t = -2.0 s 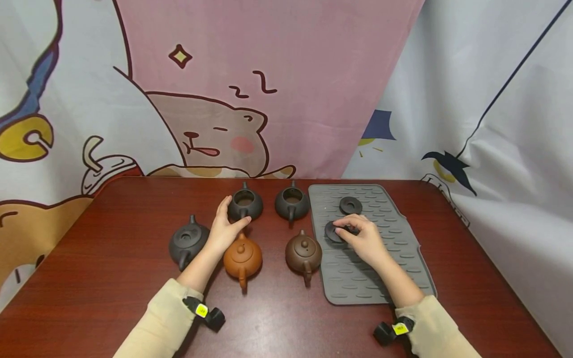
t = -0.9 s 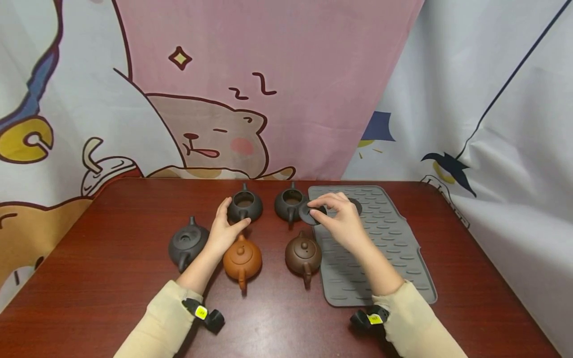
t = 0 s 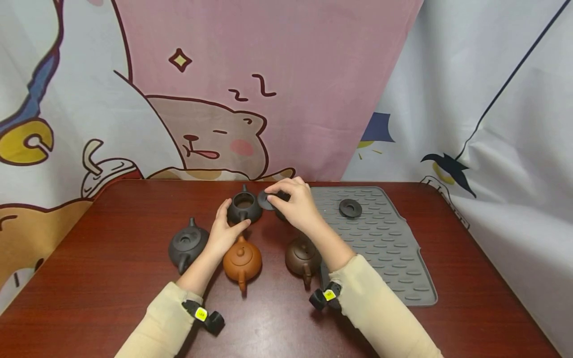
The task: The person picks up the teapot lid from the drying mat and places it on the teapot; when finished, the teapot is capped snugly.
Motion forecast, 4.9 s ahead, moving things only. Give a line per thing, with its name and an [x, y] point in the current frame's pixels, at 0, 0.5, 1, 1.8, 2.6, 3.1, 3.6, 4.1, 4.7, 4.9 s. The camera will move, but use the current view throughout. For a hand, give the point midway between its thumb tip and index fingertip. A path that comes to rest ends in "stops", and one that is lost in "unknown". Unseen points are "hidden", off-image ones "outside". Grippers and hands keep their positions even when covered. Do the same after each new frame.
dark gray round teapot lid: [267, 200] [251, 196] [244, 198] stops
right hand: [272, 195] [257, 190] [247, 191] [245, 193] [245, 195] [247, 188] [255, 180] [288, 180] [331, 186] [342, 186]

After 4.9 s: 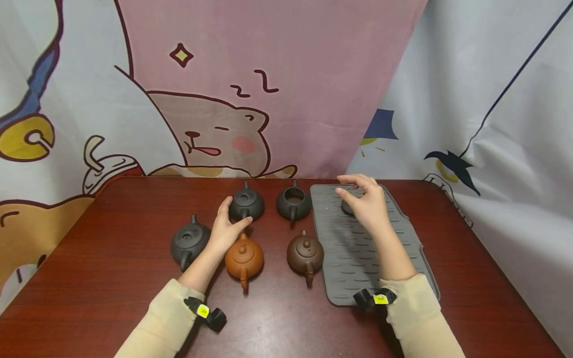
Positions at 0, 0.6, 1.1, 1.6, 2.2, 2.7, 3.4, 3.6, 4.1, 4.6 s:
black round teapot lid: [347, 208] [347, 208] [352, 206] [351, 205] [351, 205] [350, 205] [351, 204] [350, 202] [343, 197] [328, 190]
right hand: [344, 184] [361, 192] [361, 198] [360, 200] [360, 202] [359, 201] [360, 200] [360, 198] [352, 193] [336, 185]

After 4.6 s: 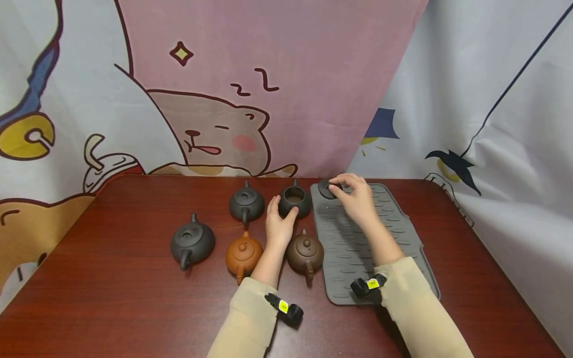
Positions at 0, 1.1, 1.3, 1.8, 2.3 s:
black round teapot lid: [329, 189] [300, 188] [297, 191] [295, 194] [294, 197]
right hand: [336, 184] [306, 183] [303, 186] [300, 188] [298, 191]

